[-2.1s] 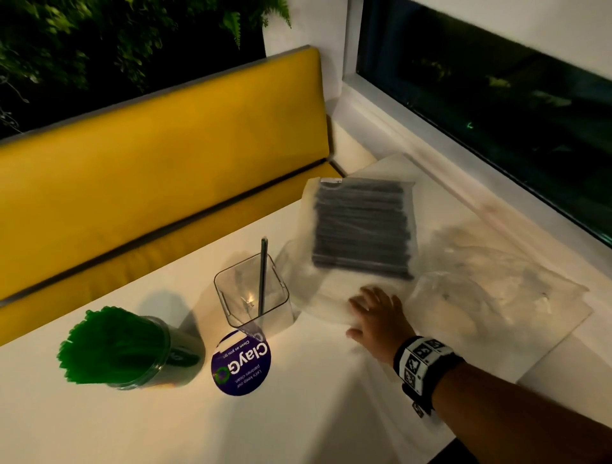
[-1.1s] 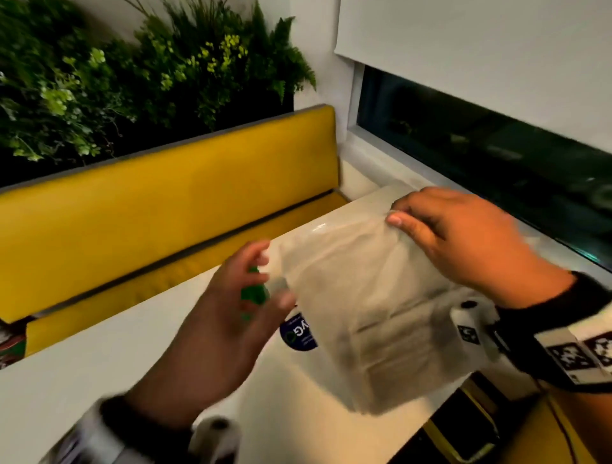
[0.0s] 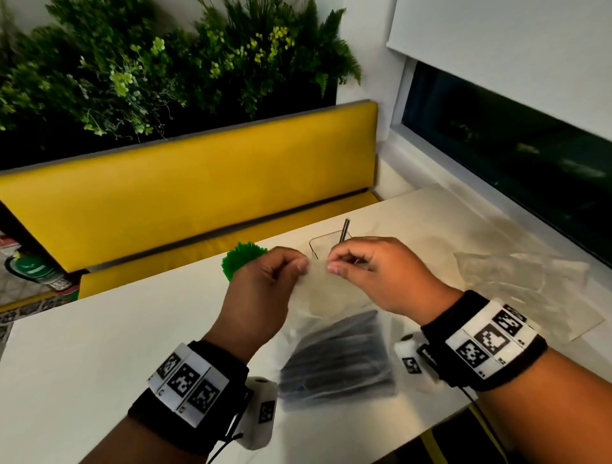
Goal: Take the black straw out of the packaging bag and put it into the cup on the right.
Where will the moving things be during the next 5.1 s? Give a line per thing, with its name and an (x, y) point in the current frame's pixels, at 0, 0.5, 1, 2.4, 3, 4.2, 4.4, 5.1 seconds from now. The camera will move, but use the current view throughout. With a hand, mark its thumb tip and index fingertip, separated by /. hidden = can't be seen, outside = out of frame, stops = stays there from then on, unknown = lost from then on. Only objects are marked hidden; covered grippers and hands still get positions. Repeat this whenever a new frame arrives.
translucent white packaging bag: (335, 337) (347, 312) (369, 320) (350, 328) (355, 319) (360, 314) (365, 308) (360, 351)
bunch of wrapped black straws: hidden hidden hidden hidden hidden (379, 329) (382, 316) (329, 237)
left hand: (300, 262)/(308, 269) (298, 227)/(305, 234) (350, 269)/(354, 261) (376, 349)/(370, 320) (380, 345)/(376, 332) (378, 339)/(377, 337) (377, 332)/(378, 324) (344, 222)/(335, 220)
right hand: (329, 266)/(325, 263) (425, 282)/(415, 268) (394, 272)/(411, 269) (386, 304)/(384, 301) (376, 331)/(376, 310) (404, 325)/(395, 321) (413, 320)/(395, 312) (403, 336)/(388, 335)

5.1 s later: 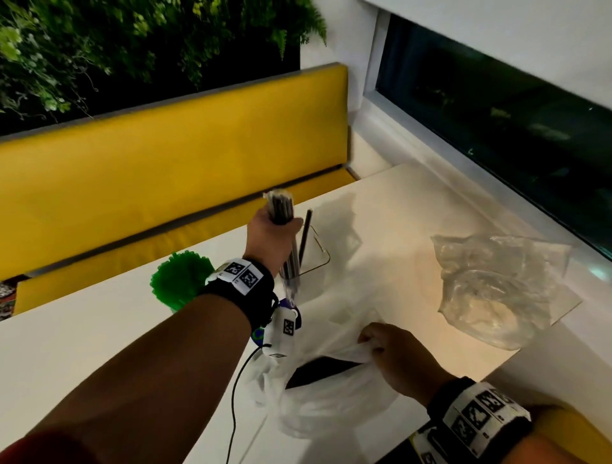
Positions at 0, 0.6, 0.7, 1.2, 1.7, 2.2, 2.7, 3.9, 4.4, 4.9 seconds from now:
translucent white packaging bag: (327, 368) (328, 356) (319, 314) (320, 344) (319, 340) (330, 370) (316, 356) (318, 361) (329, 366) (312, 359)
bunch of wrapped black straws: hidden hidden hidden hidden (340, 362) (345, 304) (287, 226) hidden hidden hidden
bunch of wrapped black straws: hidden hidden hidden hidden hidden hidden hidden hidden (336, 340) (245, 183)
left hand: (303, 218)/(294, 215) (326, 277)/(328, 271) (342, 340)/(346, 344) (333, 373)/(338, 356) (352, 359)/(333, 371) (355, 330)/(359, 319) (307, 214)/(292, 210) (325, 383)/(316, 384) (331, 364)/(334, 350) (266, 164)/(259, 158)
right hand: (376, 348)/(358, 346) (369, 330)/(350, 327) (363, 331)/(342, 326) (361, 344)/(346, 359) (363, 345)/(333, 345) (373, 330)/(353, 327) (374, 341)/(352, 342) (353, 349)/(320, 346) (366, 330)/(348, 325) (338, 301)/(346, 307)

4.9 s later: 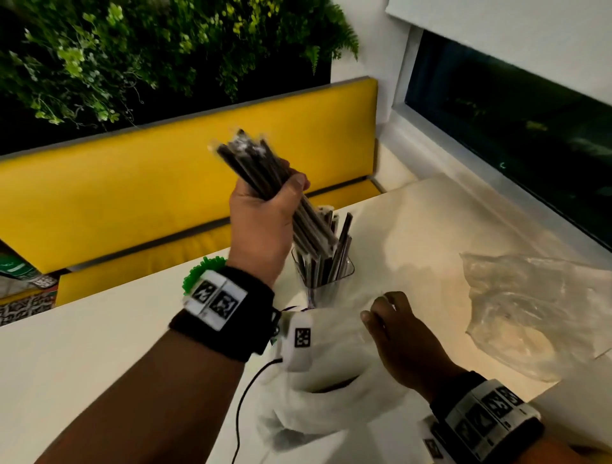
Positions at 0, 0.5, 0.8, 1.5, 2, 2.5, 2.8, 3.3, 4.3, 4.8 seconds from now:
translucent white packaging bag: (335, 373) (336, 351) (327, 347) (325, 348) (352, 380) (342, 388) (345, 380) (357, 406) (330, 343) (328, 349)
bunch of wrapped black straws: (279, 196) (313, 243) hidden hidden hidden hidden hidden hidden hidden hidden
bunch of wrapped black straws: hidden hidden hidden hidden hidden hidden (357, 378) (367, 343) (315, 244) hidden
left hand: (300, 178)/(294, 172) (335, 242)/(289, 200) (353, 241)/(342, 221) (341, 234)/(323, 219) (352, 358)/(359, 357) (363, 385)/(359, 388) (357, 378)/(370, 369) (380, 369)/(391, 357) (339, 256)/(292, 203) (350, 247)/(347, 213)
right hand: (363, 316)/(371, 323) (352, 286)/(345, 270) (350, 281)/(343, 275) (343, 284)/(343, 268) (352, 328)/(362, 326) (347, 391)/(344, 346) (362, 356)/(364, 345) (374, 340)/(379, 339) (351, 279)/(351, 285) (351, 279)/(350, 286)

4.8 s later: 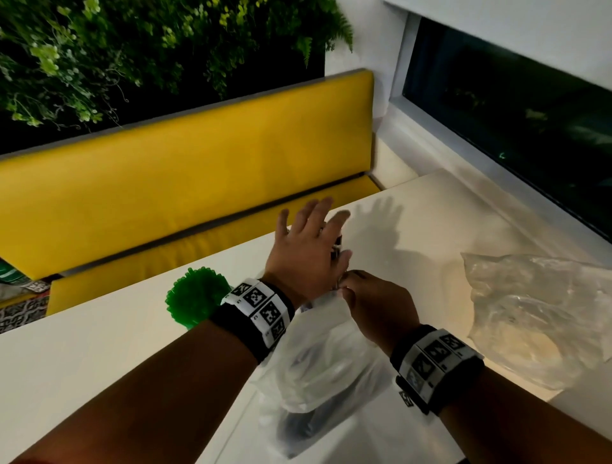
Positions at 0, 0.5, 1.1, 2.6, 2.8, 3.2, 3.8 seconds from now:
translucent white packaging bag: (320, 371) (346, 376) (343, 392) (362, 414) stops
bunch of wrapped black straws: hidden hidden (338, 384) (290, 234) (290, 222) (315, 256) hidden
left hand: (345, 254)/(341, 218) (350, 355)/(356, 356) (358, 410)/(358, 396) (307, 208)/(296, 206) (296, 194)/(282, 195) (334, 261)/(312, 220) (353, 260)/(340, 219)
right hand: (346, 289)/(346, 294) (352, 314)/(353, 287) (366, 388)/(356, 384) (344, 299)/(339, 282) (337, 294)/(339, 294) stops

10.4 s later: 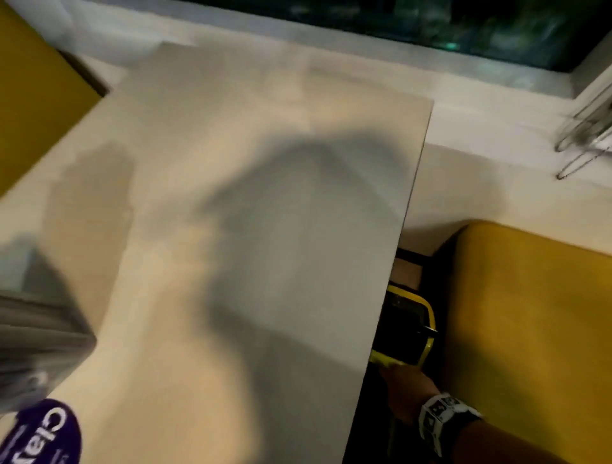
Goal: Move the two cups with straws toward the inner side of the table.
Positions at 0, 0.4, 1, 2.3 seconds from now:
clear square cup: (43, 356) (43, 356) (43, 356) outside

